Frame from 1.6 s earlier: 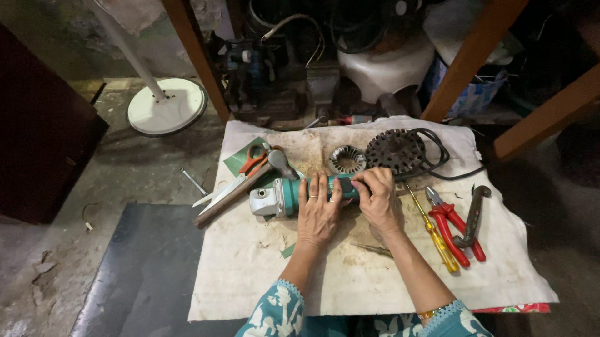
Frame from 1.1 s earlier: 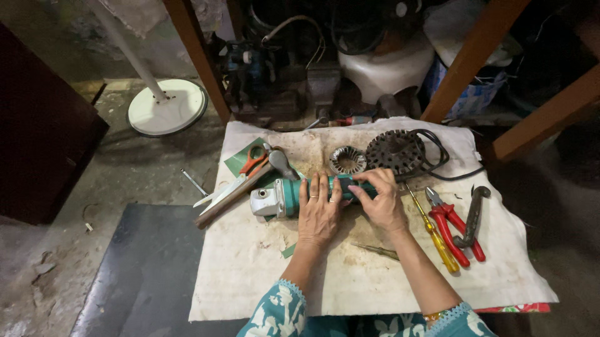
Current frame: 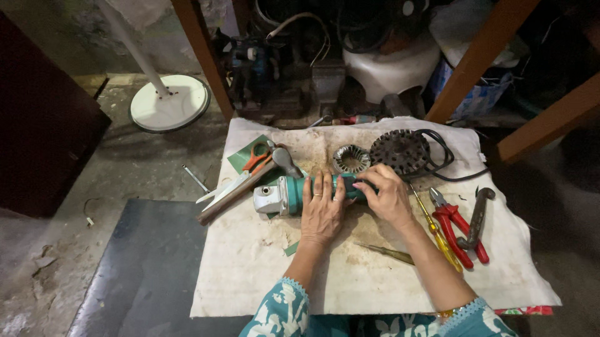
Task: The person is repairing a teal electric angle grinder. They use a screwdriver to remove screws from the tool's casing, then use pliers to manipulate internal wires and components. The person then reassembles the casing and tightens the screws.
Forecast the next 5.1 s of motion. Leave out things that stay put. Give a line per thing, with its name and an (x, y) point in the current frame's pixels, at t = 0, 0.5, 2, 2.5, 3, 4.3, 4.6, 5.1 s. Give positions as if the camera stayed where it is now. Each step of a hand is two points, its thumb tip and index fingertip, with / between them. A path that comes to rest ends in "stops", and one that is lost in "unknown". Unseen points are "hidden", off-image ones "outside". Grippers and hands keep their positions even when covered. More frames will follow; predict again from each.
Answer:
olive-handled tester screwdriver: (388, 252) (388, 252) (388, 252) (388, 252) (393, 256) (373, 175) (373, 173) (369, 172)
right hand: (357, 185)/(360, 177) (360, 184)/(362, 178) (356, 185)/(363, 178) (370, 181)/(371, 177) (399, 274)/(406, 257) (379, 172)/(381, 162) stops

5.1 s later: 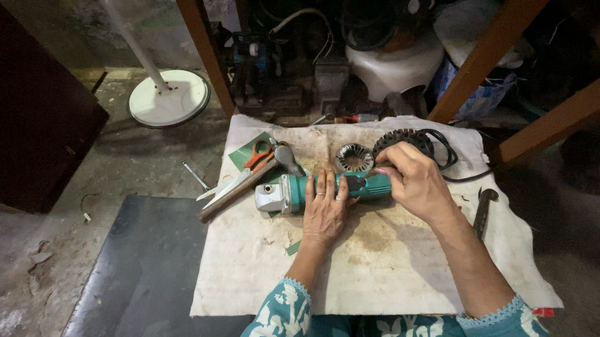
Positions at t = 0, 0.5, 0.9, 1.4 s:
right hand: (382, 169)/(382, 158) (382, 169)/(381, 159) (368, 163)/(381, 160) (367, 163)/(380, 160)

